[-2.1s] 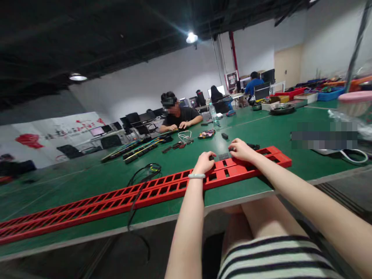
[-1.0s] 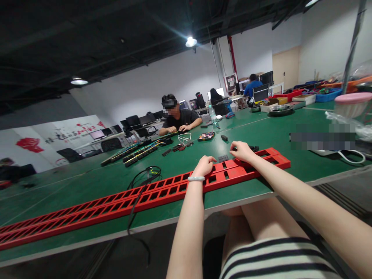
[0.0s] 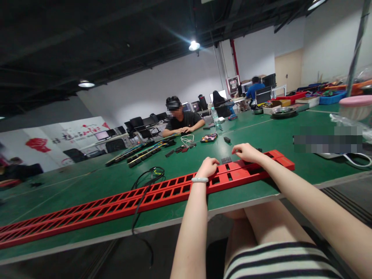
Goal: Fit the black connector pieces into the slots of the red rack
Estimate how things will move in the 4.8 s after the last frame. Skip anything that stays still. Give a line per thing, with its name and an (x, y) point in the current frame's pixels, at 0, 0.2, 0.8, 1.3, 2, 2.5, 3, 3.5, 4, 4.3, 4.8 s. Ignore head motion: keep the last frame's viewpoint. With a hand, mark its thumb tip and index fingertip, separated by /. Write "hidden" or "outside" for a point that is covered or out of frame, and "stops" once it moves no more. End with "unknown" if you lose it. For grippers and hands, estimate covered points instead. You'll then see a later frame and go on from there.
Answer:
long red slotted rack: (160, 195) (160, 195) (162, 196) (158, 194) (145, 198) stops
left hand: (216, 165)/(220, 165) (214, 161)/(219, 161) (206, 153)/(209, 153) (208, 153)/(211, 153) (212, 157)/(215, 157) (222, 162)/(218, 162) (225, 166)/(218, 168) (224, 166)/(219, 167) (220, 165)/(220, 167) stops
right hand: (238, 153)/(234, 155) (244, 164)/(246, 164) (250, 170)/(250, 168) (244, 170)/(242, 170) (228, 174)/(229, 174) (226, 162)/(230, 164) (229, 166)/(229, 164) (229, 167)/(228, 165) (229, 168)/(227, 165) (229, 165)/(230, 161) (228, 165)/(225, 163)

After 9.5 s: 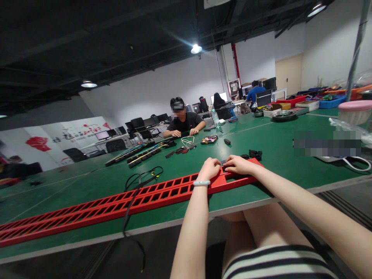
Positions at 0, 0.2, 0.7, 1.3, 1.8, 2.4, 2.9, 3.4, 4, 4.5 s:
left hand: (219, 166)/(221, 165) (216, 168)/(220, 162) (223, 166)/(224, 155) (225, 168)/(225, 157) (225, 169)/(226, 157) (225, 168)/(228, 158) (226, 168)/(228, 157) (226, 167)/(227, 157) (225, 166)/(226, 158) (224, 168)/(226, 165)
right hand: (226, 171)/(223, 167) (226, 169)/(223, 163) (227, 165)/(223, 158) (228, 168)/(219, 159) (228, 169)/(222, 166) (228, 169)/(222, 166) (227, 167)/(224, 163) (228, 165)/(225, 161) (230, 163)/(228, 156) (233, 167)/(228, 163)

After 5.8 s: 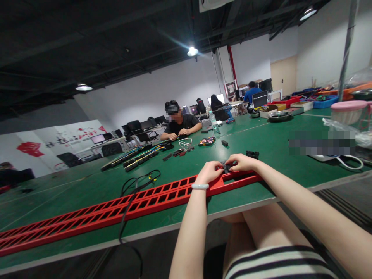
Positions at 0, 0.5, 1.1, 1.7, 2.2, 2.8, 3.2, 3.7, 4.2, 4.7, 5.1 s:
right hand: (232, 170)/(225, 166) (232, 171)/(226, 165) (231, 172)/(225, 167) (231, 172)/(225, 166) (227, 166)/(226, 166) (228, 167)/(229, 168) (229, 166)/(229, 167) (229, 163)/(226, 162) (228, 161)/(231, 164) (228, 163)/(231, 166) (232, 160)/(231, 161)

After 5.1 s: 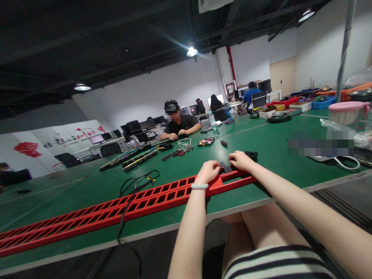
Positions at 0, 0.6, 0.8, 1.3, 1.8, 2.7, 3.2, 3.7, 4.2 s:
right hand: (231, 161)/(230, 161) (230, 160)/(227, 159) (229, 160)/(226, 160) (233, 159)/(226, 159) (239, 162)/(232, 161) (234, 161)/(228, 161) (235, 157)/(228, 157) (231, 164)/(229, 162) (234, 168)/(229, 161)

